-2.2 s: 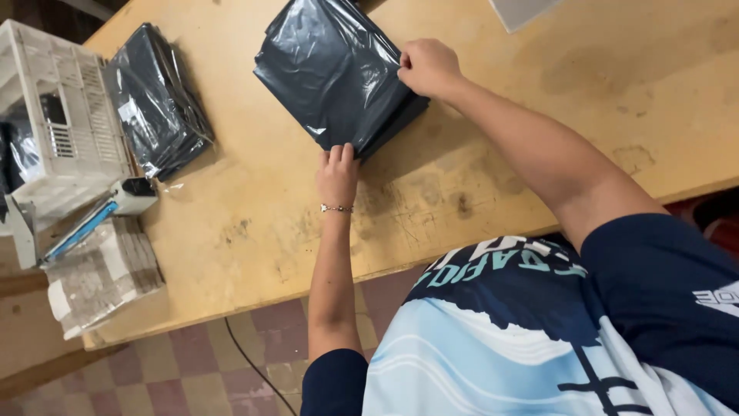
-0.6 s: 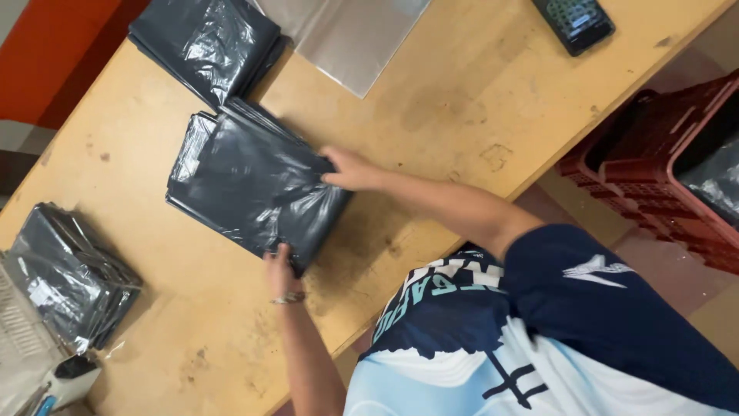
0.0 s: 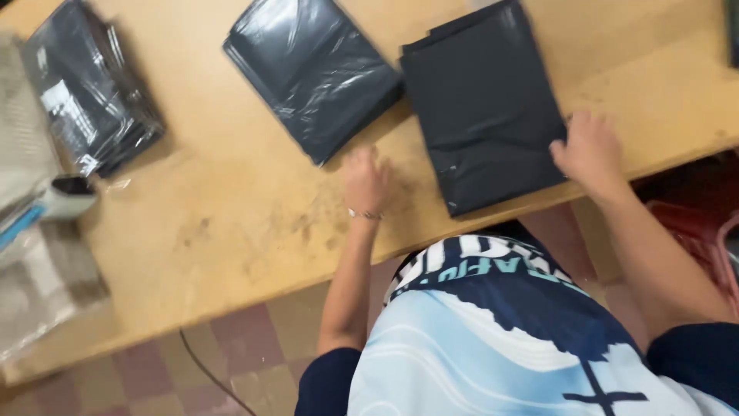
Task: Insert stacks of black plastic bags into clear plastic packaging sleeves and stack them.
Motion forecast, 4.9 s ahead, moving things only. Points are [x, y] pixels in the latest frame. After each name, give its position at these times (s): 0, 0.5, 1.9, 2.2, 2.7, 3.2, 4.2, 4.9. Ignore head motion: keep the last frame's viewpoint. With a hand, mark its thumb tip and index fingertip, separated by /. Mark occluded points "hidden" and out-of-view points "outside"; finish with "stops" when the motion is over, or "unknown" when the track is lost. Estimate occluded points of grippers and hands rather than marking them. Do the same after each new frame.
bundle of folded black bags: [485, 110] [502, 88] [502, 88] hidden hidden hidden hidden hidden
bundle of folded black bags: [312, 72] [305, 67] [408, 141] [495, 114] [498, 102] [497, 92] hidden hidden
stack of folded black bags: hidden hidden [320, 69] [320, 69] [320, 69] [318, 62] [508, 110] [504, 103]
left hand: [389, 164]/[379, 156] [323, 159]/[305, 142] [369, 233]/[359, 246] [447, 182]/[438, 197] [441, 188]/[424, 203] [325, 134]/[321, 130] [489, 205]/[494, 205] [512, 213]/[509, 186]
right hand: [539, 140]/[552, 117] [378, 72]/[393, 67] [438, 91]/[430, 62] [520, 56]/[522, 34] [519, 59]/[525, 43] [419, 78]/[415, 84] [544, 86]/[542, 58] [534, 86]/[525, 57]

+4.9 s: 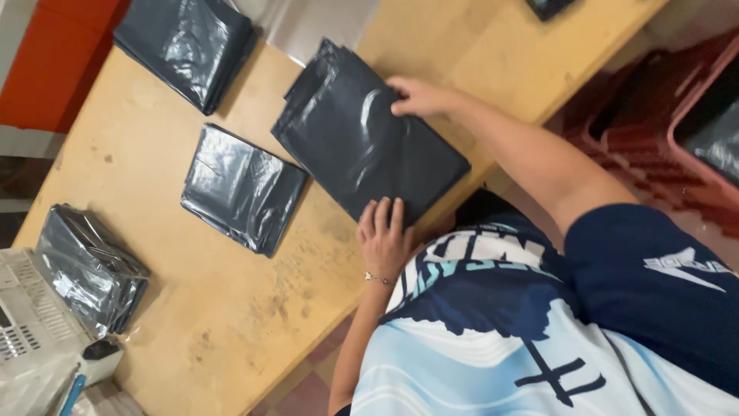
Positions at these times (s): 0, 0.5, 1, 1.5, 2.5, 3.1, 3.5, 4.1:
stack of folded black bags: [369, 141] [379, 161] [373, 150] stops
clear plastic sleeve: [318, 23] [318, 23] [341, 14] [356, 19] [350, 26] [359, 44] [365, 52] [367, 60]
left hand: [417, 227]/[401, 207] [372, 113]/[365, 115] [256, 20]/[255, 14] [263, 79]/[258, 74] [247, 23]/[244, 17] outside [230, 21]/[226, 26] [237, 32]/[237, 37]
right hand: [394, 113]/[377, 94] [363, 40]/[355, 28] [305, 43]/[276, 12] [336, 49]/[319, 31] outside [276, 17]/[281, 21] [278, 11]/[279, 17] [277, 19]/[283, 22]

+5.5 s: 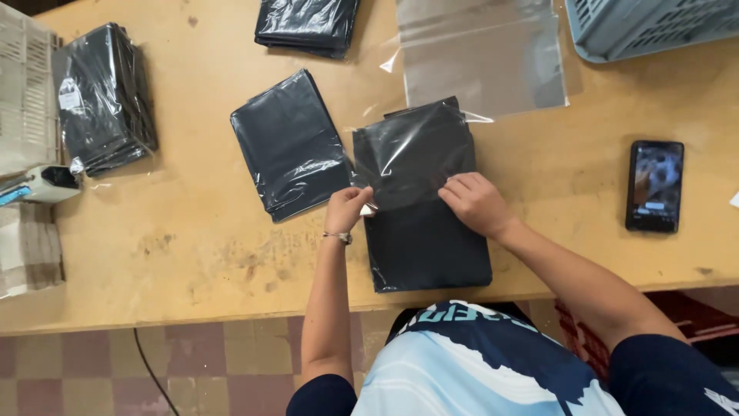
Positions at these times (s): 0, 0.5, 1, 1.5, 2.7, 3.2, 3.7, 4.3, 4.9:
clear plastic sleeve: [416, 127] [411, 136] [415, 136] [426, 148] [411, 150] [409, 161] [400, 92] [405, 70] [407, 79]
left hand: [375, 188]/[376, 198] [379, 199]/[361, 186] [410, 196]/[404, 188] [409, 216]/[406, 215] [357, 195]/[353, 194] [332, 200]/[329, 198] [319, 126]/[312, 134] [346, 148]/[348, 140] [359, 147]/[362, 150]
right hand: [438, 198]/[440, 189] [429, 196]/[438, 199] [425, 205]/[436, 202] [425, 223]/[434, 222] [473, 185]/[474, 182] [484, 178]/[495, 177] [471, 94]/[477, 101] [467, 120]/[455, 107] [464, 125]/[463, 121]

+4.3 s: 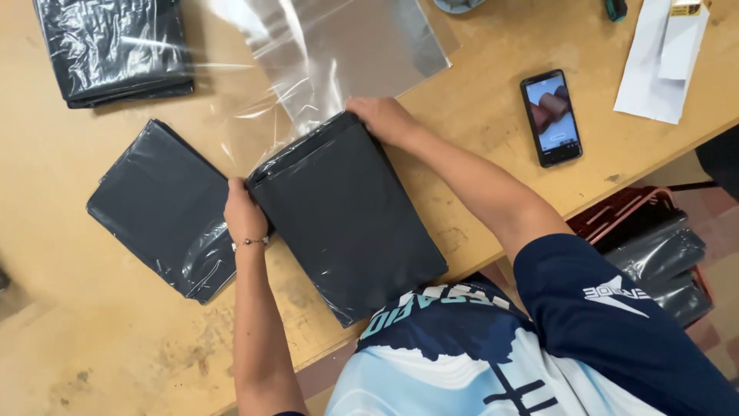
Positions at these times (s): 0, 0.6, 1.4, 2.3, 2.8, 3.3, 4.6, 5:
stack of folded black bags: [346, 220] [350, 215] [357, 218] [353, 216] [358, 217] [356, 220] [369, 223] [368, 221]
clear plastic sleeve: [277, 87] [283, 94] [299, 90] [291, 91] [296, 90] [308, 110] [339, 145] [333, 143]
left hand: [249, 194]/[248, 184] [264, 184]/[269, 185] [279, 187]/[288, 185] [273, 173]/[269, 189] [280, 177]/[269, 190] [280, 215]/[276, 215] [308, 207]/[310, 203] [306, 227]/[310, 230]
right hand: [365, 116]/[348, 107] [364, 123]/[362, 118] [381, 129]/[384, 137] [366, 134]/[386, 126] [377, 128]/[392, 127] [397, 133]/[397, 125] [397, 167]/[398, 176] [401, 178]/[393, 183]

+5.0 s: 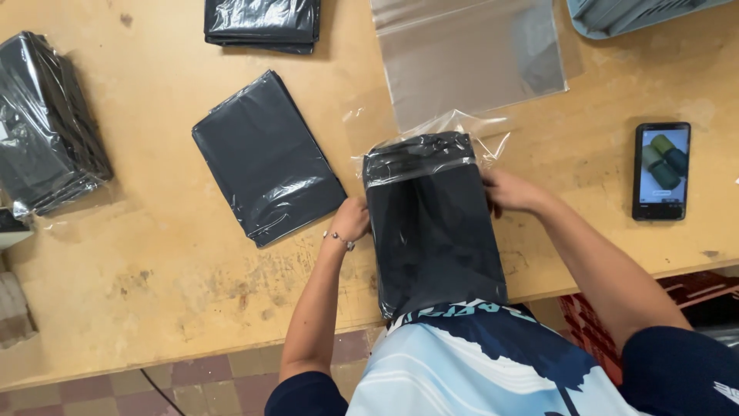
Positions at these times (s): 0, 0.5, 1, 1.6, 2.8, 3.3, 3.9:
stack of folded black bags: [434, 222] [429, 216] [430, 220] [434, 224] [424, 224] [426, 229] [393, 162]
clear plastic sleeve: [425, 139] [417, 133] [418, 175] [425, 189] [424, 221] [426, 233] [395, 167]
left hand: [373, 210]/[375, 214] [353, 193]/[353, 187] [364, 251]/[365, 249] [369, 266]/[372, 265] [386, 230]/[371, 223] [399, 310]/[383, 288] [392, 264]/[365, 232]
right hand: [481, 190]/[470, 193] [491, 164]/[487, 159] [500, 215]/[495, 210] [512, 235]/[503, 230] [441, 223]/[465, 200] [470, 300]/[486, 265] [460, 216]/[475, 180]

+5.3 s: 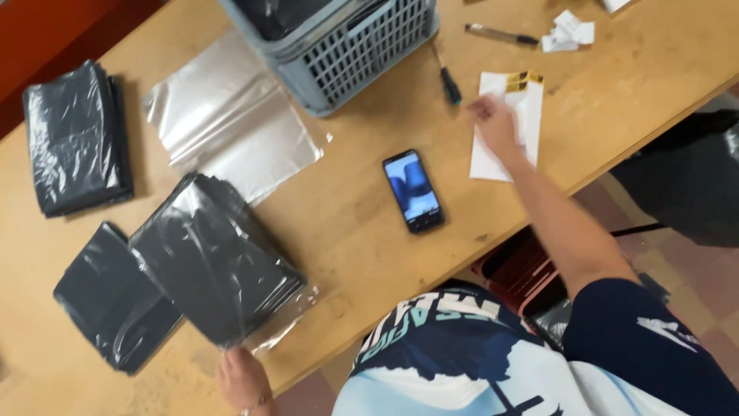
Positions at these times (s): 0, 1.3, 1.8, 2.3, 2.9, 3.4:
small white paper label: hidden [527, 27] [343, 230] [302, 270] [308, 297] [270, 331]
small white paper label: hidden hidden hidden [318, 256] [335, 230] [335, 230]
left hand: [235, 349]/[242, 349] [273, 323]/[270, 321] [342, 241]/[333, 228] [301, 277]/[299, 272] [301, 311]/[299, 309] [229, 345]/[227, 354]
right hand: [470, 119]/[468, 114] [538, 34]/[550, 29] [352, 226]/[356, 215] [316, 251]/[318, 246] [321, 290]/[312, 282] [276, 337]/[267, 328]

